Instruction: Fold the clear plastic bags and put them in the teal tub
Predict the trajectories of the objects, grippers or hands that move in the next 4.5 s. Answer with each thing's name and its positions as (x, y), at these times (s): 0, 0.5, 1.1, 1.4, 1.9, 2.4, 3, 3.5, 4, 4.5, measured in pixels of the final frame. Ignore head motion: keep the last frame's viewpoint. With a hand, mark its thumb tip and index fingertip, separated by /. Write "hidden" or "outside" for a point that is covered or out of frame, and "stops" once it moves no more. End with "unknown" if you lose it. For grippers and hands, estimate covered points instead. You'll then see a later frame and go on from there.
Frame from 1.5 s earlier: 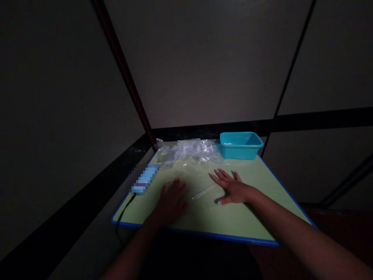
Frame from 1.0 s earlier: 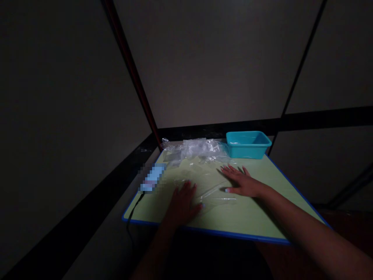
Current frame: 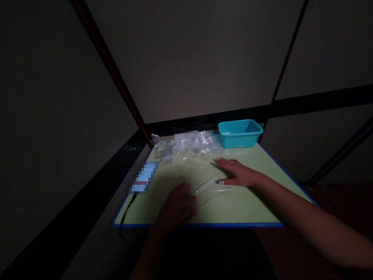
left hand: (193, 213)/(195, 200) (193, 212)/(191, 211) (186, 200)/(183, 202) (186, 196)/(184, 199) (192, 191)/(193, 192) (193, 185)/(195, 185) (191, 180)/(193, 180) (192, 179)/(196, 177) (192, 177)/(194, 172) (191, 177)/(194, 173)
right hand: (220, 185)/(213, 163) (219, 200)/(206, 176) (222, 202)/(207, 177) (214, 196)/(215, 196) (216, 198)/(220, 199) (219, 203)/(218, 191) (218, 192)/(223, 192) (217, 195)/(224, 193) stops

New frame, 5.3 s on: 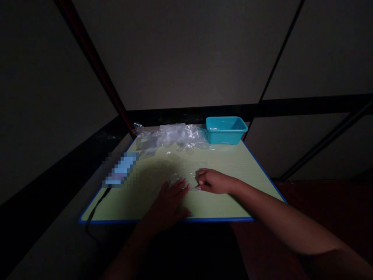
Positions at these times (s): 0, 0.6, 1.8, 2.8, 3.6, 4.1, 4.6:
left hand: (188, 213)/(191, 188) (176, 202)/(180, 185) (178, 187)/(178, 173) (181, 184)/(180, 171) (178, 188)/(177, 173) (166, 158)/(164, 152) (168, 154)/(165, 154)
right hand: (198, 189)/(205, 189) (199, 190)/(205, 188) (212, 216)/(194, 187) (199, 209)/(187, 185) (206, 186)/(197, 171) (204, 163)/(207, 159) (203, 164)/(206, 163)

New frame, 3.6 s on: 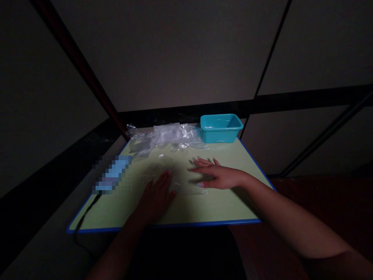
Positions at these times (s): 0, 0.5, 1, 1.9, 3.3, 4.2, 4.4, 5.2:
left hand: (173, 191)/(172, 175) (159, 160)/(157, 153) (162, 156)/(160, 155) (159, 156)/(157, 155) (161, 174)/(162, 174) (163, 176)/(163, 175) (162, 173)/(163, 175) (171, 175)/(173, 166)
right hand: (200, 188)/(191, 172) (199, 163)/(202, 159) (198, 165)/(201, 163) (199, 165)/(195, 161) (200, 165)/(196, 163) stops

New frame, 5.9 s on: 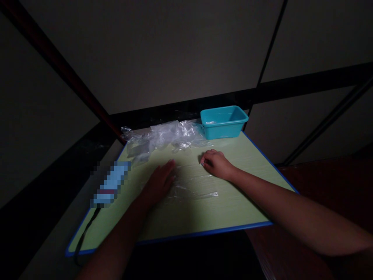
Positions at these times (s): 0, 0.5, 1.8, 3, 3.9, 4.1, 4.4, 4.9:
left hand: (173, 177)/(175, 164) (174, 179)/(179, 168) (176, 181)/(180, 169) (131, 162)/(131, 164) (151, 168)/(142, 156) (111, 165)/(122, 151) (91, 171)/(121, 151) (115, 163)/(129, 159)
right hand: (205, 164)/(202, 164) (205, 163)/(202, 164) (197, 178)/(189, 164) (196, 183)/(186, 163) (196, 185)/(190, 164) stops

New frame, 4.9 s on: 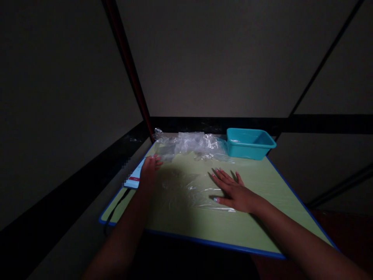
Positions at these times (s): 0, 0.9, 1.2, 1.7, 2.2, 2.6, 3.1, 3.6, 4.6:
left hand: (152, 156)/(160, 156) (196, 193)/(196, 173) (194, 194)/(194, 174) (196, 195)/(194, 174) (194, 189)/(192, 168) (195, 187)/(196, 171) (194, 189)/(196, 176) (198, 200)/(201, 180) (196, 195)/(196, 178)

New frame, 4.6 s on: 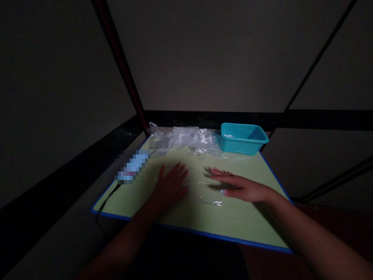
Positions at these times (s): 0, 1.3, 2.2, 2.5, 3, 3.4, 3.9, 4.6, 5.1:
right hand: (223, 196)/(209, 179) (215, 183)/(213, 162) (215, 183)/(212, 166) (215, 200)/(205, 179) (217, 225)/(202, 213) (215, 227)/(197, 205) (215, 223)/(198, 204) (215, 204)/(203, 198) (217, 189)/(207, 181)

